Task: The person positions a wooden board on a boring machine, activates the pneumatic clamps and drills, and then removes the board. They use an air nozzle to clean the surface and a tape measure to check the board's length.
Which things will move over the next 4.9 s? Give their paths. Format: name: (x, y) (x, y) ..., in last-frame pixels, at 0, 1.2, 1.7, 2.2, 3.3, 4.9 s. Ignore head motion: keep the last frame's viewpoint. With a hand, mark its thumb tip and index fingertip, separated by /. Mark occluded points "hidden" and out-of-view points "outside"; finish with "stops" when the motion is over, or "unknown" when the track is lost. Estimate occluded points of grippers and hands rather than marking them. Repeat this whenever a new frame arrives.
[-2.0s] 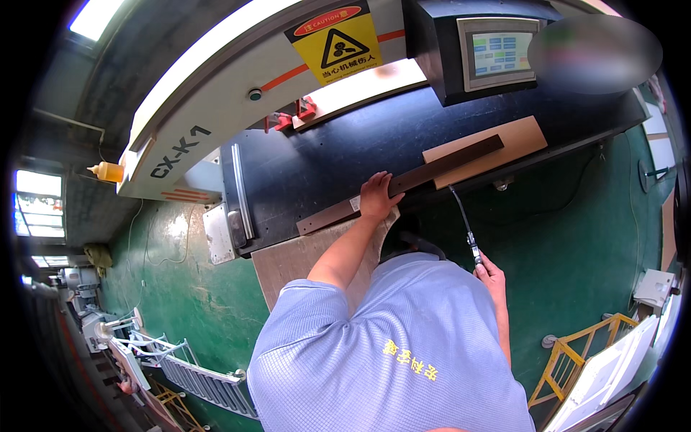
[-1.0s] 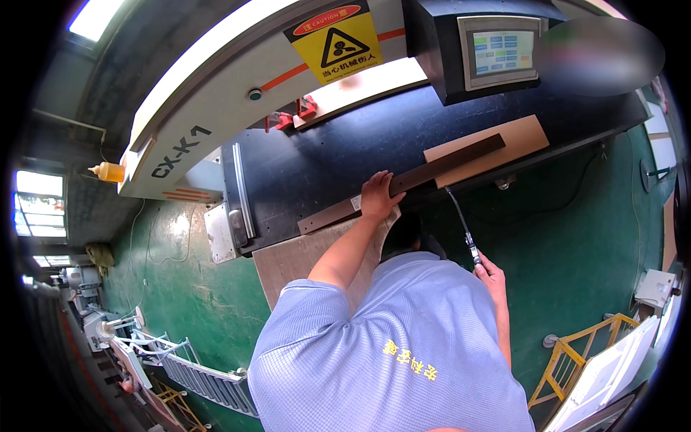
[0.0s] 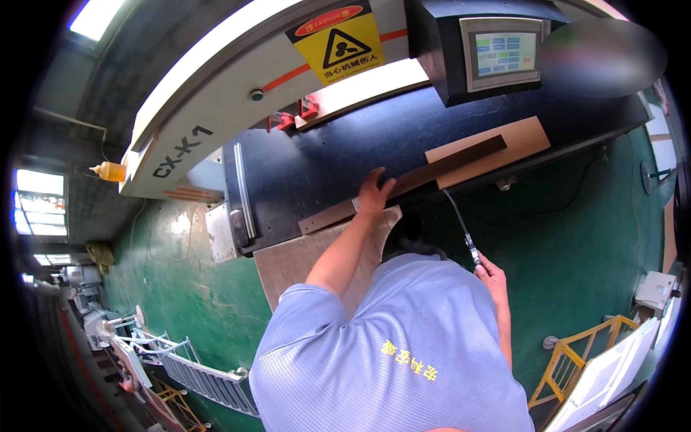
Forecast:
long light tan wooden board: (364, 89) (364, 89) (364, 89) (364, 89) (364, 89) (396, 120)
left hand: (391, 182)/(381, 168) (271, 116)/(264, 130) (271, 113)/(262, 122) (265, 118)/(247, 124) (336, 134)/(327, 135) (399, 106)/(390, 97)

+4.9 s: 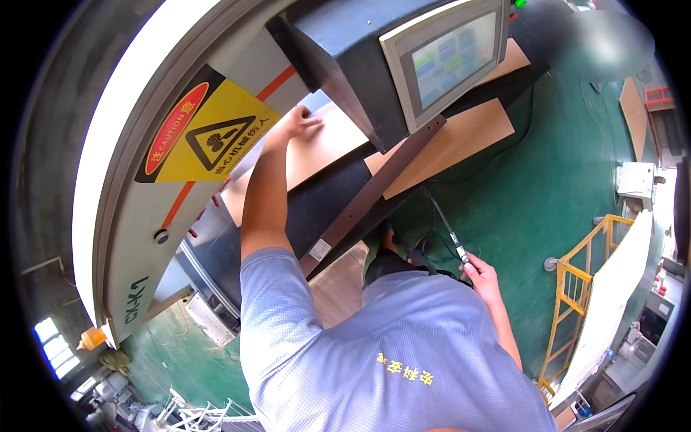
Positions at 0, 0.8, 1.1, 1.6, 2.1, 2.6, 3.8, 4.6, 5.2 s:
dark brown wooden strip with white label: (302, 110) (284, 145) (280, 144) (276, 144) (283, 144) (316, 171) (299, 143) hidden hidden
long light tan wooden board: (322, 144) (333, 158) (333, 158) (333, 158) (333, 158) (333, 158) (333, 159) (287, 137) (282, 133)
left hand: (319, 122)/(306, 113) (313, 119)/(290, 107) (308, 125)/(293, 111) (306, 126)/(294, 110) (306, 131)/(297, 113) (320, 142)/(316, 146) (341, 113)/(337, 102) (338, 110)/(313, 86) (326, 101)/(303, 96)

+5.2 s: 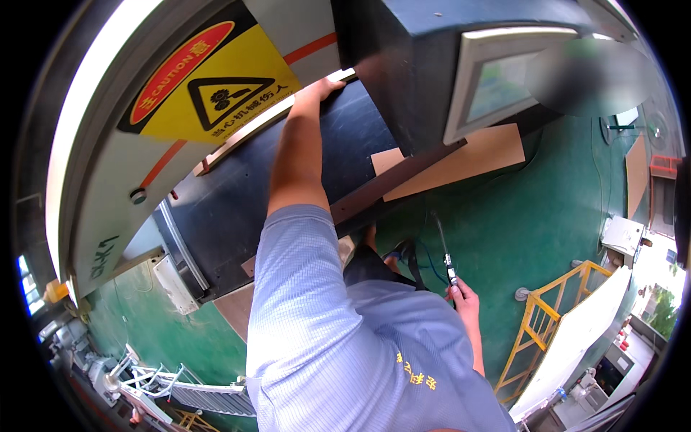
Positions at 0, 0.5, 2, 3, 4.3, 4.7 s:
air blow gun with long black nozzle: (449, 267) (439, 255) (443, 260) (502, 269) (453, 281) (470, 272)
dark brown wooden strip with white label: (376, 188) (376, 188) (376, 188) (368, 182) (356, 195) (358, 193)
long light tan wooden board: (288, 106) (280, 91) stops
left hand: (343, 83)/(320, 72) (207, 175)/(159, 193) (352, 215)/(332, 176) (342, 204)/(333, 178) (337, 207)/(328, 189) (344, 198)/(339, 180)
right hand: (453, 286)/(452, 276) (444, 277)/(443, 263) (445, 280)/(445, 264) (493, 288)/(497, 275) (458, 301)/(455, 286) (466, 293)/(466, 278)

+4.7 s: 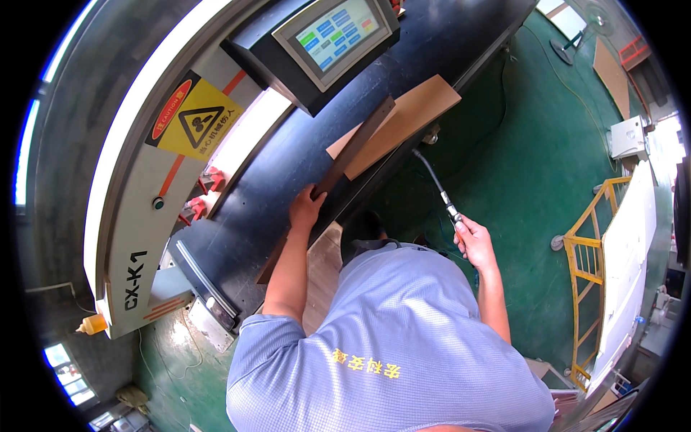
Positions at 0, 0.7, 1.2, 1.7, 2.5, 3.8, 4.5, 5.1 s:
air blow gun with long black nozzle: (450, 207) (433, 221) (438, 221) (435, 233) (454, 246) (421, 223) (443, 256) (450, 222)
dark brown wooden strip with white label: (326, 181) (345, 164) (346, 150) (323, 165) (327, 163) (326, 166) (321, 164) (326, 162)
short light tan wooden board: (394, 125) (394, 125) (395, 123) (362, 135) (362, 134) (355, 142) stops
left hand: (323, 196)/(314, 184) (351, 178)/(344, 148) (358, 173)/(350, 139) (333, 197)/(320, 165) (341, 183)/(326, 154) (271, 258)/(278, 240) (277, 265)/(280, 229) (272, 262)/(273, 225)
right hand: (456, 227)/(452, 216) (445, 236)/(439, 224) (448, 237)/(444, 225) (453, 244)/(446, 236) (482, 256)/(468, 244) (437, 235)/(429, 221) (465, 262)/(452, 248) (468, 235)/(461, 225)

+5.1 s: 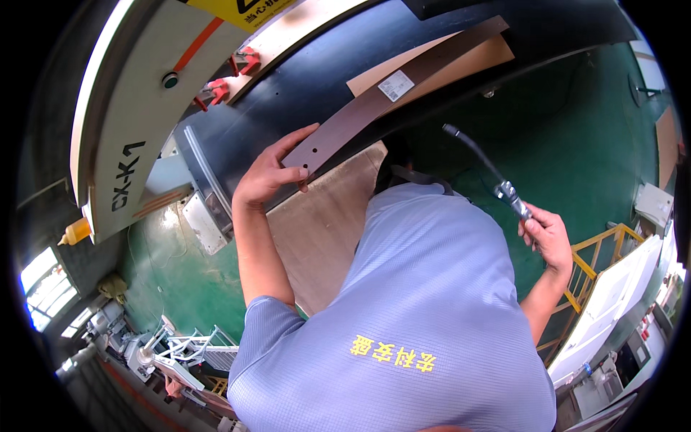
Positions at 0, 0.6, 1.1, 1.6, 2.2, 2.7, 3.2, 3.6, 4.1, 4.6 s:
air blow gun with long black nozzle: (511, 197) (516, 185) (497, 194) (543, 195) (589, 231) (588, 256) (586, 255) (585, 253) stops
dark brown wooden strip with white label: (412, 76) (405, 78) (405, 81) (461, 89) (559, 200) (561, 215) stops
left hand: (307, 175)/(316, 129) (317, 162)/(310, 134) (331, 150)/(323, 121) (372, 142)/(366, 114) (436, 165)/(458, 131) (433, 165)/(437, 122) (436, 159)/(434, 118) (422, 149)/(417, 113) stops
right hand: (526, 221)/(518, 204) (515, 207)/(508, 192) (500, 211)/(498, 219) (517, 204)/(519, 192) (569, 219)/(573, 205) (574, 240)/(578, 226) (572, 240)/(577, 226) (566, 236)/(572, 223) (565, 235)/(574, 218) (567, 235)/(578, 220)

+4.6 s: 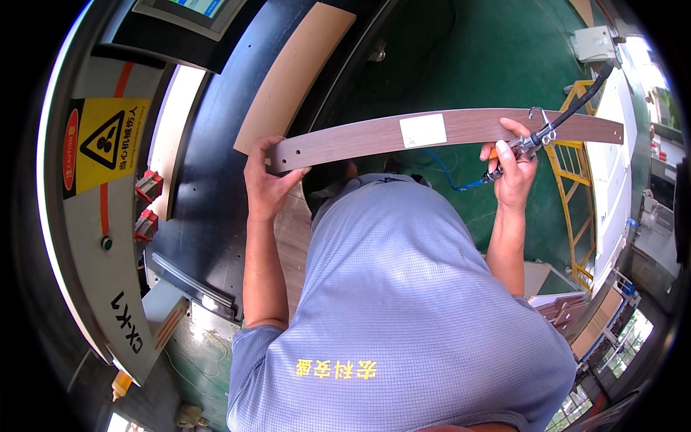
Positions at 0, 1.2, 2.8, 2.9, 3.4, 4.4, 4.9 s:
air blow gun with long black nozzle: (531, 143) (526, 140) (529, 143) (531, 144) (475, 109) (498, 133) (515, 142)
dark brown wooden strip with white label: (473, 126) (469, 130) (467, 128) (468, 129) (458, 60) (333, 133) (350, 130)
left hand: (305, 166)/(279, 140) (329, 190)/(286, 148) (317, 167)/(287, 139) (313, 159)/(290, 142) (360, 162)/(359, 140) (305, 137)/(313, 109) (349, 132)/(355, 108)
right hand: (499, 143)/(503, 119) (507, 136)/(506, 121) (502, 138)/(511, 123) (499, 139)/(509, 125) (443, 122)/(449, 88) (490, 136)/(502, 114) (505, 126)/(510, 121)

